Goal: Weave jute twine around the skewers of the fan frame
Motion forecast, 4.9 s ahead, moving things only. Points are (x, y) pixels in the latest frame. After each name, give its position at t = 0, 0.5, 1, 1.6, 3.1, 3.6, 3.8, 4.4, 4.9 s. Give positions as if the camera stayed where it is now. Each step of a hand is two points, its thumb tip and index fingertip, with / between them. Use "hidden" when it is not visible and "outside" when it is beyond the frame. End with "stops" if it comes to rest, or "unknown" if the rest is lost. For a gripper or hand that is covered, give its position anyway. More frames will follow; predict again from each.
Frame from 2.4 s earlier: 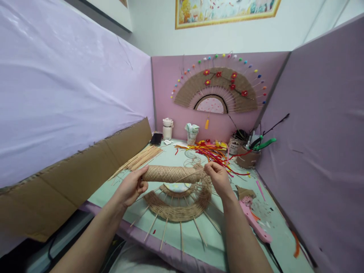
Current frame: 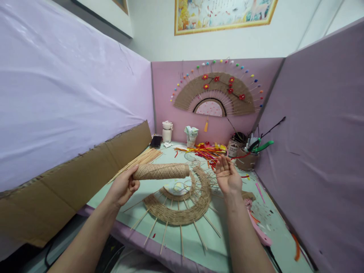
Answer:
spool of jute twine: (160, 171) (167, 182) (176, 196) (175, 197) (161, 171) (156, 169) (163, 144) (177, 130) (178, 133)
loose tangle of jute twine: (205, 177) (203, 181) (195, 170) (194, 170) (198, 179) (199, 183) (201, 184) (198, 176) (195, 174)
right hand: (229, 162)/(228, 158) (248, 168)/(252, 165) (201, 168)/(203, 159) (189, 181)/(191, 188) (199, 168)/(200, 174) (242, 163)/(238, 169) (250, 165)/(245, 169) (209, 165)/(212, 163) (203, 169)/(205, 165)

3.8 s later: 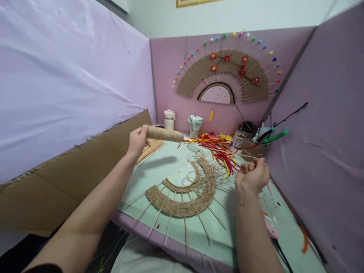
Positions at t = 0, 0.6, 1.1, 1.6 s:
spool of jute twine: (164, 134) (179, 119) (180, 122) (182, 120)
loose tangle of jute twine: (205, 176) (203, 168) (199, 165) (201, 168)
left hand: (148, 126)/(150, 133) (183, 108)/(180, 110) (184, 112)/(181, 110) (182, 117)/(181, 112)
right hand: (260, 157)/(254, 161) (215, 157)/(217, 154) (208, 160)/(209, 156) (209, 160)/(210, 156)

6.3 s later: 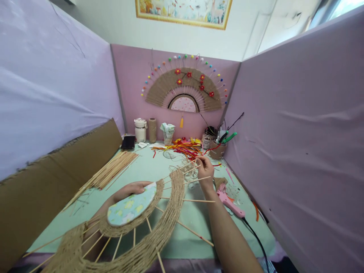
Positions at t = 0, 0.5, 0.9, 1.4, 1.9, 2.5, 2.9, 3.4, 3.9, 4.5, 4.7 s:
half-woven skewer fan frame: hidden hidden (142, 218) (144, 221) (146, 224) (152, 211) (165, 207) (166, 213) (164, 217) stops
loose tangle of jute twine: (190, 168) (184, 163) (184, 161) (184, 162) (188, 165) (187, 165) (187, 163) (179, 162) (178, 165) (185, 168) (186, 168)
right hand: (198, 159)/(196, 158) (180, 171)/(180, 172) (182, 168)/(183, 169) (190, 165)/(193, 163) (197, 157)/(196, 160) (183, 170)/(183, 170) (184, 165)/(183, 166) (179, 169)/(179, 170) (185, 164)/(186, 167) (191, 161)/(191, 163) (191, 161)/(191, 163)

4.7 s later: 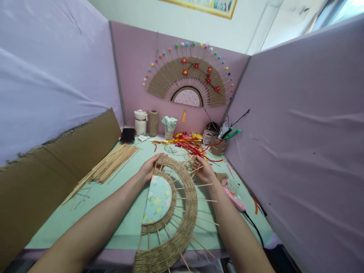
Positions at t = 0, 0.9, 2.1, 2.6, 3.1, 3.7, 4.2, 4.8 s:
half-woven skewer fan frame: (170, 209) (165, 210) (161, 203) (154, 190) (133, 170) (165, 199) (165, 194) (160, 192)
left hand: (160, 155)/(162, 153) (155, 151)/(160, 149) (153, 157)/(158, 154) (138, 148)/(142, 144) (112, 142)/(113, 133) (152, 154)/(156, 152) (149, 152)/(154, 149) (146, 151)/(150, 149)

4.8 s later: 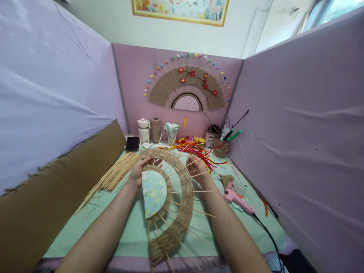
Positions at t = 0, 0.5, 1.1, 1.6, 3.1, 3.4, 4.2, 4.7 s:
half-woven skewer fan frame: (167, 198) (164, 195) (163, 185) (162, 179) (159, 170) (163, 165) (152, 152) (145, 150)
left hand: (151, 158)/(154, 156) (148, 156)/(151, 153) (142, 154)/(147, 151) (140, 154)/(145, 149) (136, 154)/(143, 150) (141, 153)/(148, 151) (148, 156)/(149, 150) (143, 153)/(141, 147)
right hand: (190, 157)/(191, 161) (200, 154)/(202, 158) (186, 164)/(187, 167) (190, 160)/(187, 161) (189, 159)/(185, 161) (193, 156)/(190, 158) (192, 158)/(190, 159) (193, 157)/(194, 161)

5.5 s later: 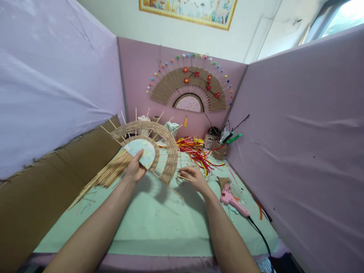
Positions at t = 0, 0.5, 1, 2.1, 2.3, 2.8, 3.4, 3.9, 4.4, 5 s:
half-woven skewer fan frame: (149, 147) (147, 144) (137, 138) (150, 128) (155, 122) (155, 127) (158, 146) (151, 149) (151, 154) (153, 157)
left hand: (144, 151)/(145, 145) (143, 150)/(143, 143) (139, 147)/(135, 138) (151, 133)/(149, 127) (158, 129)/(154, 123) (157, 131)/(153, 126) (160, 153)/(157, 146) (153, 157)/(153, 150) (151, 159)/(151, 151) (149, 159)/(152, 153)
right hand: (181, 172)/(178, 174) (180, 175)/(177, 175) (182, 174)/(178, 174) (191, 163)/(186, 163) (187, 166)/(183, 165) (195, 161)/(192, 164) (190, 164)/(188, 168) (186, 167)/(185, 170) stops

